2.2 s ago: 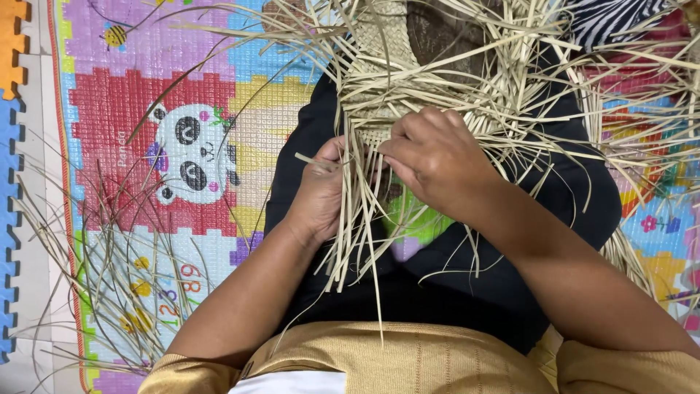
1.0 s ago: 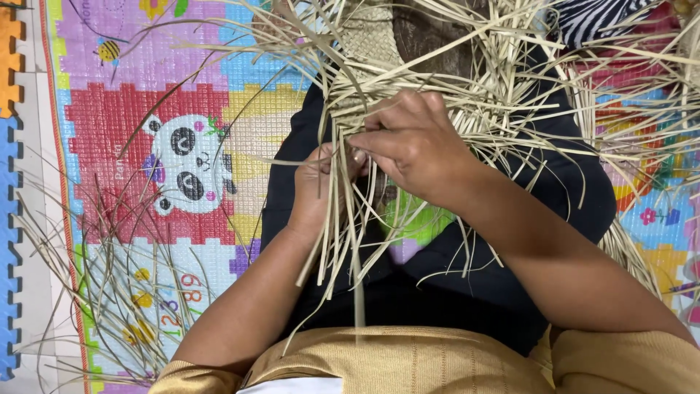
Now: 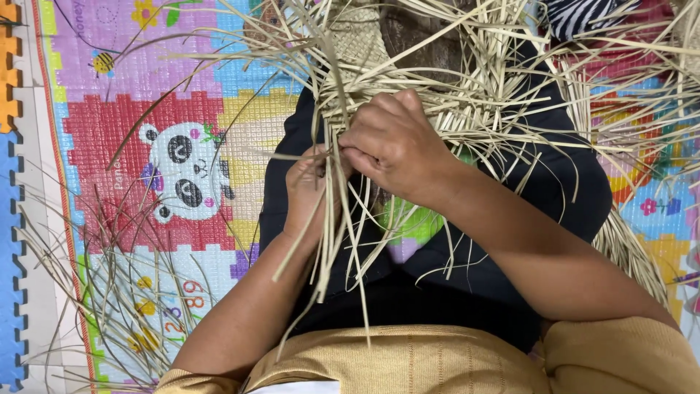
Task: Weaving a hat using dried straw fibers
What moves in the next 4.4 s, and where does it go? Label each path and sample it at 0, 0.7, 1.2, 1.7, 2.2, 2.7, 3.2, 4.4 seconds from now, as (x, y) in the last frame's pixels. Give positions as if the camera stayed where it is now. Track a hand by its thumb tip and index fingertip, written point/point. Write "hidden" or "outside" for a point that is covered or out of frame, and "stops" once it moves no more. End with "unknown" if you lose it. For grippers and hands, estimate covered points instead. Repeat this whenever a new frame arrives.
right hand: (345, 149)/(342, 141) (367, 153)/(362, 139) (370, 149)/(369, 146) (425, 121)/(406, 124) (380, 145)/(358, 143) (374, 162)/(352, 145) (349, 162)/(359, 155) (343, 148)/(337, 138)

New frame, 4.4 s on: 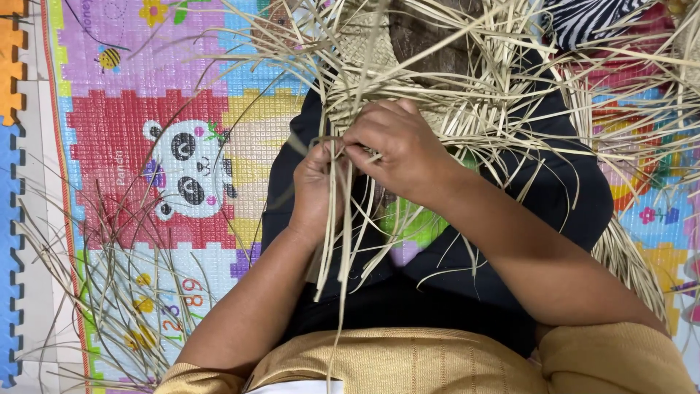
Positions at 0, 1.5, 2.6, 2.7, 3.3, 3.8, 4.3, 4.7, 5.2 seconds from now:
left hand: (347, 148)/(348, 149) (359, 149)/(352, 150) (352, 149)/(347, 145) (352, 148)/(347, 146) (349, 147)/(336, 141) (341, 149)/(339, 146) (334, 144)/(336, 140) (342, 142)/(342, 141) (344, 143)/(342, 145)
right hand: (349, 148)/(343, 139) (539, 101)/(513, 98) (359, 161)/(349, 150) (360, 162)/(349, 149) (371, 157)/(348, 148) (359, 146)/(350, 135) (363, 134)/(356, 134) (362, 125)/(358, 133) (346, 142)/(343, 131)

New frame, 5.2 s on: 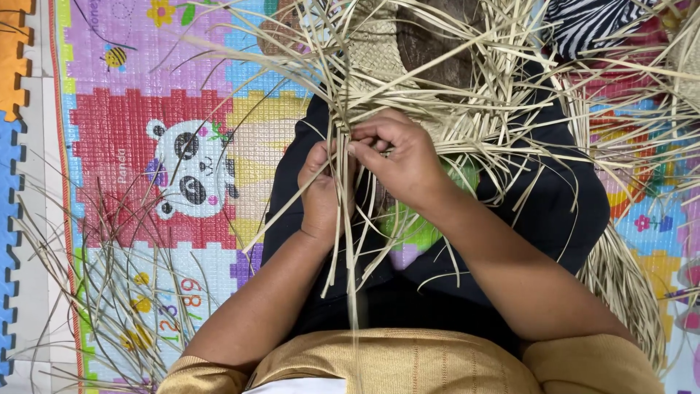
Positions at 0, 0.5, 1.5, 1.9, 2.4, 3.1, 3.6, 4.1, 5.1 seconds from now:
left hand: (349, 146)/(347, 148) (344, 144)/(348, 147) (350, 147)/(348, 147) (348, 146)/(344, 147) (334, 145)/(340, 146) (348, 145)/(342, 142) (351, 139)/(353, 140) (353, 140)/(353, 140) (368, 138)/(366, 131)
right hand: (352, 145)/(349, 134) (379, 143)/(375, 142) (421, 123)/(416, 116) (576, 119)/(635, 98) (368, 151)/(359, 148) (349, 144)/(352, 139) (364, 125)/(368, 135) (359, 140)/(351, 134) (353, 146)/(357, 140)

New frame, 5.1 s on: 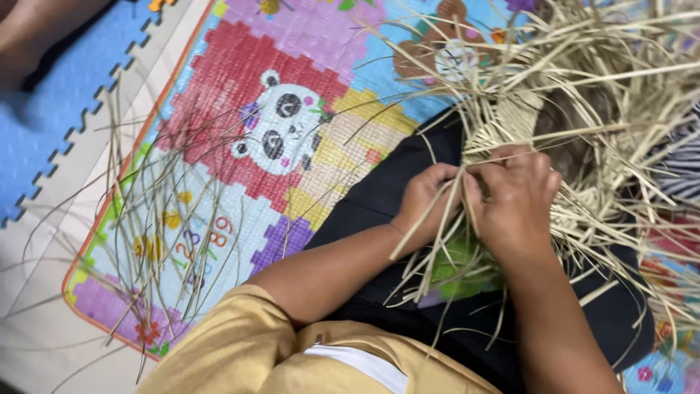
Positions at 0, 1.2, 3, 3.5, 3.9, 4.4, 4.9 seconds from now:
partly woven straw hat: (536, 148) (540, 146) (541, 144) (539, 147) (549, 153) stops
left hand: (468, 178)/(466, 171) (467, 178)/(469, 172) (486, 182)/(486, 172) (464, 178)/(464, 176) (464, 177)/(464, 177) (465, 173)/(463, 170) (459, 176)/(461, 165)

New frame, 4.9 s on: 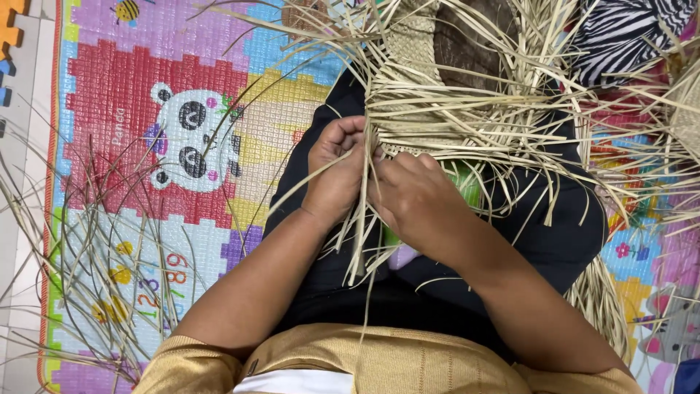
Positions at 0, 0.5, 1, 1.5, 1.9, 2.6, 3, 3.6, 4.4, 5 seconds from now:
left hand: (372, 135)/(370, 122) (364, 128)/(365, 124) (366, 132)/(368, 121) (363, 131)/(368, 123) (365, 130)/(366, 121) (376, 119)/(373, 121) (367, 123)/(372, 120) (365, 125)/(363, 119) stops
right hand: (371, 192)/(380, 197) (378, 128)/(382, 126) (370, 126)/(376, 123) (376, 119)/(376, 125) (385, 123)/(389, 125) (386, 131)/(385, 129) (404, 118)/(402, 117) (454, 155)/(441, 163) (370, 129)/(374, 116) (376, 124)/(374, 122)

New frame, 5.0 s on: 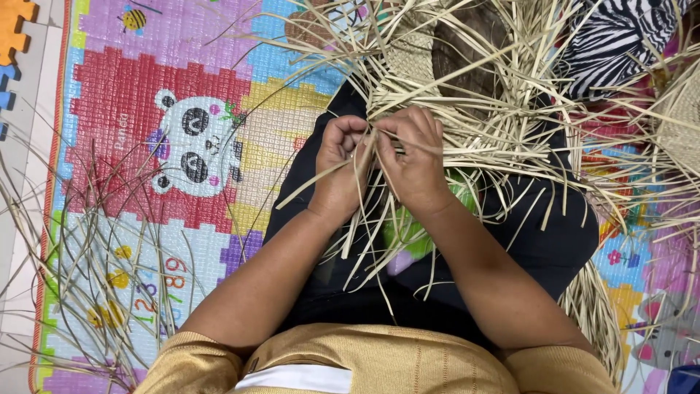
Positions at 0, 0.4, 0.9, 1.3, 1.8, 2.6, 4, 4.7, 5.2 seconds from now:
right hand: (378, 131)/(377, 129) (398, 124)/(396, 122) (435, 121)/(430, 116) (510, 152)/(515, 163) (429, 192)/(420, 184) (369, 135)/(369, 127) (376, 123)/(376, 124) (432, 117)/(427, 118) (619, 127)/(590, 125)

